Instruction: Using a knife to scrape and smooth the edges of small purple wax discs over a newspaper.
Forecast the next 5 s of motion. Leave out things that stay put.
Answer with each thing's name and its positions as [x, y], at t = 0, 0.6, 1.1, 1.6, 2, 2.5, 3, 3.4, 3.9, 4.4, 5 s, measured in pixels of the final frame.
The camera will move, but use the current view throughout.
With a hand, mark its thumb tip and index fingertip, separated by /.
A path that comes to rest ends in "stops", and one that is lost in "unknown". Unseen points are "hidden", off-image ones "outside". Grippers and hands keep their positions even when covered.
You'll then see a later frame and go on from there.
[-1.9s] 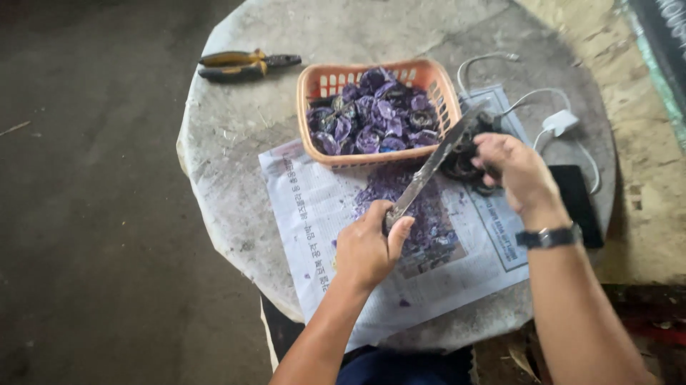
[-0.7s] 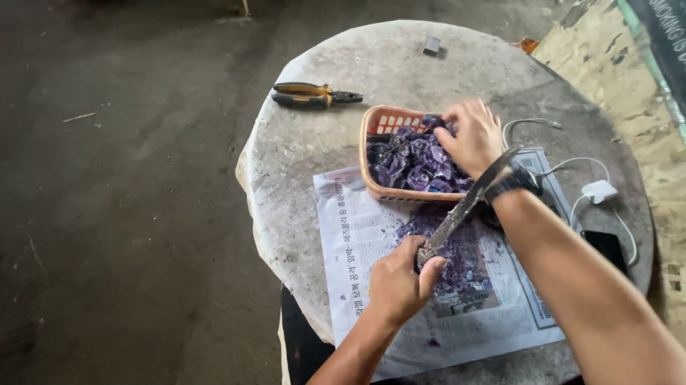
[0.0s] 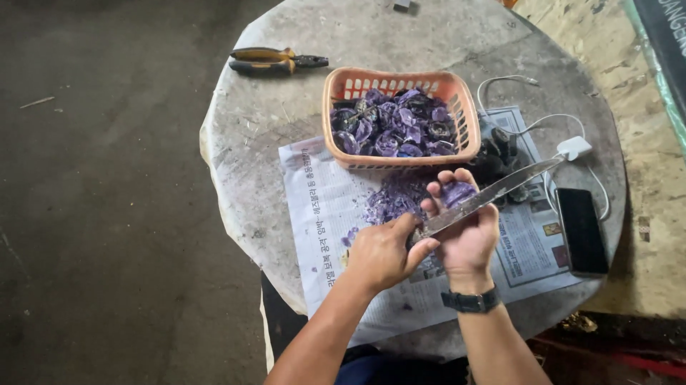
large steel knife: [480, 199] [477, 198] [455, 177] [474, 194] [480, 196] [461, 175] [474, 182] [467, 174] [467, 179] [468, 175] [472, 175]
dark purple wax disc: [458, 195] [464, 202] [475, 209] [469, 205] [469, 201] [463, 188] [454, 180] [459, 185] [463, 184] [466, 188] [471, 190]
left hand: [430, 243]/[417, 227] [441, 233]/[417, 228] [430, 219]/[411, 213] [440, 229]/[418, 224] [440, 232]/[419, 226] [431, 223]/[415, 215] [435, 228]/[417, 215] [431, 219]/[413, 213] [432, 221]/[412, 216] [433, 222]/[414, 212] [438, 221]/[413, 215]
right hand: [480, 197]/[458, 174] [504, 189]/[467, 184] [500, 195]/[470, 179] [500, 192]/[473, 178] [500, 184]/[461, 171] [489, 180]/[448, 170] [477, 170]/[444, 158] [482, 175]/[454, 166] [490, 173]/[461, 157] [492, 175]/[462, 159] [494, 174]/[469, 164]

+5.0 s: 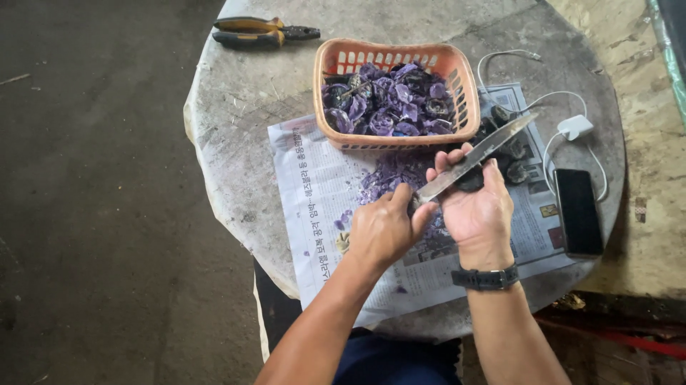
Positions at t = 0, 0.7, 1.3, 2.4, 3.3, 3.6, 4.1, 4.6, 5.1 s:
large steel knife: [469, 160] [442, 154] [473, 171] [447, 151] [457, 154] [473, 171] [486, 179] [486, 177] [485, 184]
dark purple wax disc: [467, 175] [460, 173] [452, 175] [455, 179] [451, 175] [465, 171] [468, 169] [476, 172] [481, 183]
left hand: [433, 209]/[406, 202] [419, 204]/[403, 193] [434, 217]/[414, 202] [418, 204]/[404, 195] [424, 207]/[408, 196] [434, 215]/[419, 201] [435, 223]/[419, 207] [437, 220]/[420, 212] [442, 218]/[416, 210]
right hand: [492, 158]/[466, 148] [482, 161]/[456, 146] [453, 187]/[452, 162] [447, 178]/[452, 158] [448, 193]/[452, 150] [482, 164]/[456, 149] [511, 164]/[473, 148] [531, 160]/[477, 156] [530, 167]/[483, 165]

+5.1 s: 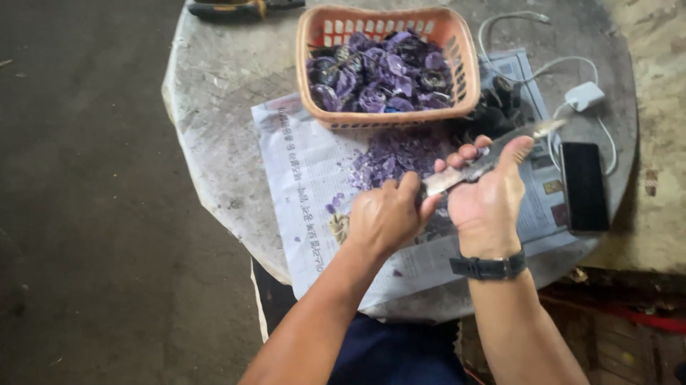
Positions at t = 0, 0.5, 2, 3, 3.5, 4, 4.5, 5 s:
large steel knife: [482, 163] [471, 150] [471, 146] [429, 128] [363, 146] [373, 100] [379, 101] [382, 100]
dark purple wax disc: [478, 161] [474, 158] [455, 134] hidden hidden hidden hidden hidden
left hand: [436, 200]/[410, 192] [430, 194]/[405, 188] [424, 195]/[405, 185] [402, 185]/[385, 177] [363, 170]/[364, 169] [369, 173]/[364, 164] [372, 173]/[366, 164] [375, 174]/[366, 165]
right hand: [531, 142]/[480, 141] [511, 141]/[475, 122] [528, 128]/[454, 112] [430, 190]/[419, 158] [495, 70]/[495, 46] [397, 61]/[409, 33] [390, 60]/[401, 27] [398, 74]/[411, 34]

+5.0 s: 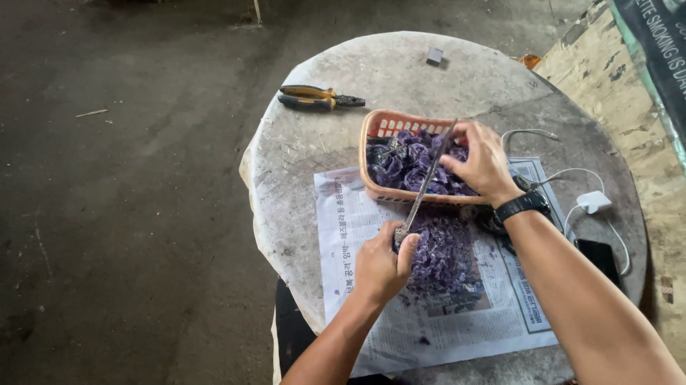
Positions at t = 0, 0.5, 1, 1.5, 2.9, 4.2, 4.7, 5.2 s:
large steel knife: [427, 180] [424, 177] [479, 221] [489, 230] [495, 238] [492, 234] [490, 230] [490, 228]
dark purple wax disc: [454, 141] [448, 147] [479, 224] [476, 226] [479, 235] [469, 227] [476, 226] [486, 227]
left hand: [416, 236]/[407, 229] [413, 235]/[404, 228] [436, 269]/[427, 248] [448, 267]/[433, 254] [448, 272]/[428, 261] [445, 271]/[431, 256] [449, 261]/[429, 256] [450, 257]/[427, 253]
right hand: [436, 162]/[449, 135] [440, 146]/[444, 140] [507, 213]/[475, 200] [533, 233]/[474, 208] [509, 223]/[469, 205] [490, 219]/[473, 207] [528, 220]/[481, 212] [521, 215]/[484, 215]

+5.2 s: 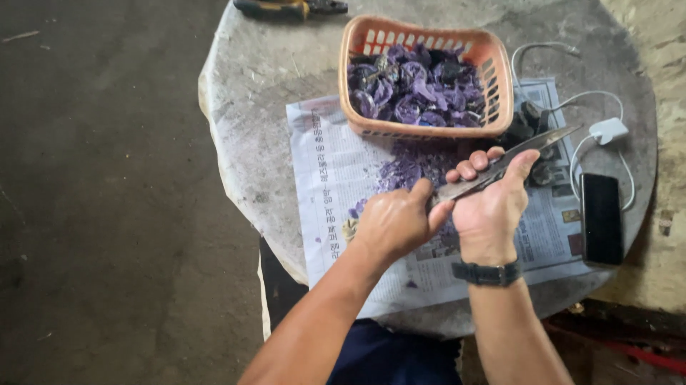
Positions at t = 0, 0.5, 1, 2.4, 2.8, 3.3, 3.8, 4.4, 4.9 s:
large steel knife: [497, 169] [475, 137] [494, 162] [514, 173] [510, 179] [500, 173] [494, 152] [506, 172] [510, 186]
dark purple wax disc: [493, 169] [488, 178] [477, 167] [487, 169] [488, 178] [493, 187] [487, 183] [482, 172] [475, 183]
left hand: [449, 205]/[422, 199] [438, 187]/[416, 181] [446, 207]/[423, 195] [450, 217]/[428, 205] [455, 213]/[430, 203] [456, 212]/[428, 201] [447, 204]/[423, 189] [444, 216]/[427, 198] [443, 221]/[430, 207]
right hand: [538, 154]/[493, 155] [532, 161]/[489, 147] [500, 161]/[478, 130] [571, 160]/[500, 151] [567, 167]/[501, 162] [538, 159]/[494, 156] [487, 184]/[490, 160] [492, 188]/[485, 149] [477, 195]/[466, 164]

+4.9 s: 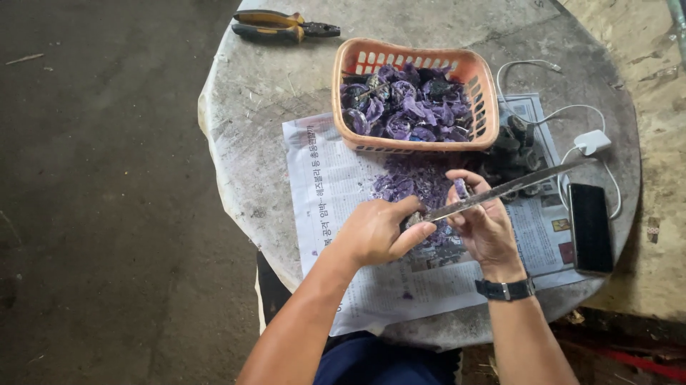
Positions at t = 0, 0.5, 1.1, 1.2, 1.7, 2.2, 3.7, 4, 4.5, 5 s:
large steel knife: [493, 192] [486, 186] [473, 184] [482, 204] [462, 171] [407, 135] [480, 178] [480, 178] [480, 182] [472, 171]
dark purple wax disc: [462, 190] [460, 196] [475, 192] [470, 186] [517, 168] hidden hidden hidden hidden hidden
dark purple wax disc: hidden hidden hidden hidden hidden hidden [461, 170] [463, 173] [473, 183] [463, 205]
left hand: [431, 228]/[419, 215] [432, 225]/[418, 211] [432, 220]/[417, 209] [438, 230]/[417, 220] [427, 218]/[414, 202] [388, 192]/[388, 186] [429, 226]/[413, 207] [430, 224]/[412, 206] [434, 223]/[411, 211] [428, 214]/[408, 207]
right hand: [463, 201]/[453, 173] [475, 204]/[452, 170] [500, 189]/[462, 167] [494, 188]/[458, 163] [503, 173]/[511, 159] [470, 69]/[456, 67] [500, 170]/[459, 148] [516, 178]/[459, 154] [513, 178]/[467, 167] [466, 211]/[465, 169]

